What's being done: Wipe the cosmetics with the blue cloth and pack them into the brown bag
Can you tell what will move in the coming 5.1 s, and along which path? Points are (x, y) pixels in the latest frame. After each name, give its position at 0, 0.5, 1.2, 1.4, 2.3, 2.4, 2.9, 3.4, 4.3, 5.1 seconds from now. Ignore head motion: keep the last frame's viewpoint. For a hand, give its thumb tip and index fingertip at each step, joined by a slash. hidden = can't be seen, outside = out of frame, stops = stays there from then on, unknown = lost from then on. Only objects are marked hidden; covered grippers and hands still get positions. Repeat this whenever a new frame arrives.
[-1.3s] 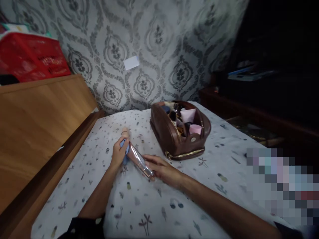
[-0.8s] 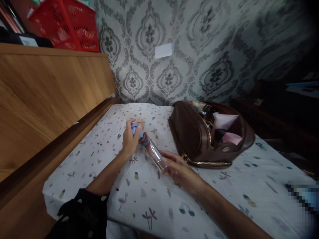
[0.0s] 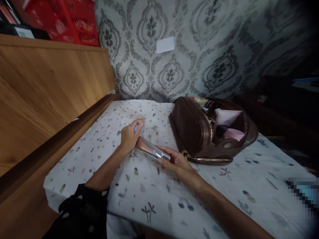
blue cloth: (136, 127) (153, 142) (167, 151) (148, 136) (146, 146) (145, 146) (144, 147) (145, 150) (157, 159) (177, 169)
shiny rose-gold tube: (153, 150) (161, 151) (169, 154) (159, 149) (168, 156) (167, 157) (165, 155) (168, 164) (177, 159) (211, 182)
left hand: (141, 123)/(140, 128) (162, 143)/(157, 139) (169, 152)/(165, 143) (157, 138)/(155, 135) (156, 131)/(161, 126) (157, 132)/(163, 129) (158, 135)/(156, 135) (159, 137)/(162, 135) (176, 153)/(174, 149) (183, 178)/(189, 179)
right hand: (156, 158)/(153, 147) (164, 147)/(161, 151) (167, 145)/(166, 152) (166, 145)/(162, 151) (163, 152)/(160, 150) (163, 154)/(159, 151) (157, 159)/(161, 154) (162, 155)/(158, 149) (177, 148)/(176, 133) (248, 206)/(233, 193)

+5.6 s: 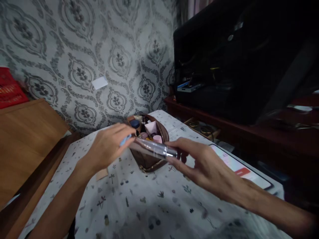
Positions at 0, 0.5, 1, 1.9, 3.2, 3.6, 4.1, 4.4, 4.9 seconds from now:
blue cloth: (125, 140) (139, 141) hidden hidden hidden (130, 153) (129, 158) (130, 160) (128, 167)
shiny rose-gold tube: (152, 149) (153, 128) (144, 130) (139, 133) (144, 136) stops
left hand: (134, 138)/(136, 135) (140, 139)/(143, 138) (151, 160)/(145, 152) (145, 162)/(143, 155) (144, 161)/(141, 156) (139, 147)/(143, 137) (133, 146)/(132, 143) (134, 149)/(134, 143) (132, 153)/(133, 145)
right hand: (167, 156)/(161, 149) (158, 133)/(163, 133) (149, 132)/(152, 132) (145, 137)/(146, 133) (150, 139)/(149, 137) (149, 136)/(149, 137) (152, 146)/(150, 148) (144, 139)/(142, 140) (143, 138)/(141, 138)

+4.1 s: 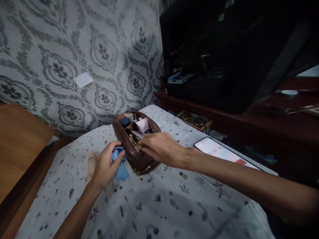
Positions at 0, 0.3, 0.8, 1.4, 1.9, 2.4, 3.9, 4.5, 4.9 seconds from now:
blue cloth: (120, 164) (120, 166) (119, 174) (91, 189) (95, 191) (70, 226) (107, 218) (87, 216) (94, 212)
shiny rose-gold tube: (137, 135) (137, 137) (137, 140) (137, 143) stops
beige cosmetic tube: (91, 167) (91, 167) (91, 167) (91, 167) (88, 169) (94, 211) (88, 215) (93, 213) (93, 215)
left hand: (123, 150)/(122, 145) (124, 153)/(123, 145) (122, 158)/(123, 148) (88, 173)/(90, 167) (94, 179)/(92, 168) (82, 209)/(90, 195) (107, 196)/(106, 195) (81, 196)/(83, 202) (91, 200)/(94, 195)
right hand: (143, 148)/(142, 149) (134, 141)/(133, 141) (134, 139)/(132, 139) (132, 166)/(135, 173) (112, 188)/(111, 186) (113, 189)/(111, 186) (114, 207)/(111, 201) (106, 208)/(111, 197) (104, 216)/(106, 197)

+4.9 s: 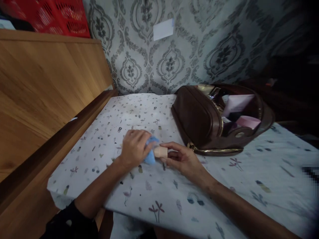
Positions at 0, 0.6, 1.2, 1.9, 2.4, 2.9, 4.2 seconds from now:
blue cloth: (151, 151) (133, 159) (144, 156) (144, 156) (164, 159) (164, 150) (149, 138)
beige cosmetic tube: (158, 151) (151, 151) (157, 151) (157, 152) (169, 148) (188, 172) (180, 174)
left hand: (153, 140)/(150, 139) (138, 141)/(135, 146) (152, 160)/(151, 148) (150, 154)/(149, 146) (168, 148)/(161, 147) (171, 135)/(177, 130) (149, 120)/(153, 118)
right hand: (160, 159)/(159, 147) (163, 152)/(163, 145) (165, 154)/(163, 144) (166, 155)/(163, 147) (170, 149)/(157, 145) (175, 143)/(168, 160) (169, 148)/(165, 152)

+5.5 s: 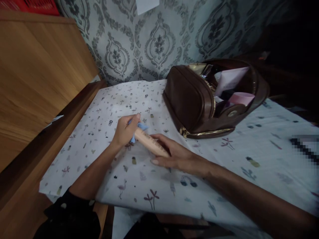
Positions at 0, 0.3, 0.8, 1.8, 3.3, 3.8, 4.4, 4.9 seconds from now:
blue cloth: (137, 130) (137, 131) (133, 127) (160, 138) hidden (156, 134) (142, 115) (138, 120)
beige cosmetic tube: (151, 144) (151, 143) (152, 148) (157, 129) (140, 128) (155, 127) (154, 129) (161, 141)
left hand: (142, 114)/(139, 127) (140, 113)/(138, 127) (133, 107)/(133, 122) (161, 127)/(161, 131) unknown
right hand: (151, 160)/(147, 143) (153, 153)/(148, 144) (155, 161)/(144, 148) (155, 151)/(155, 148) (151, 157)/(150, 143) (160, 147)/(158, 144) (155, 157)/(153, 131) (162, 135)/(152, 139)

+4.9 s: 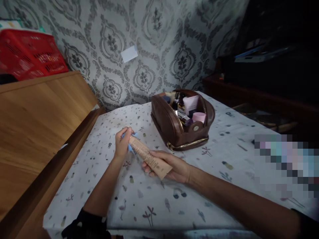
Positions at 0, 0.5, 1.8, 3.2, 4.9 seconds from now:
blue cloth: (130, 141) (125, 140) (145, 147) (164, 126) (158, 122)
beige cosmetic tube: (149, 157) (143, 151) (141, 141) (180, 109) (176, 115)
left hand: (131, 127)/(132, 134) (126, 126)/(126, 132) (138, 132)/(140, 139) (172, 111)/(173, 109) (163, 107)/(159, 100)
right hand: (147, 152)/(142, 156) (148, 148)/(144, 154) (149, 149)/(147, 155) (182, 107)/(191, 111) (180, 90)/(177, 92)

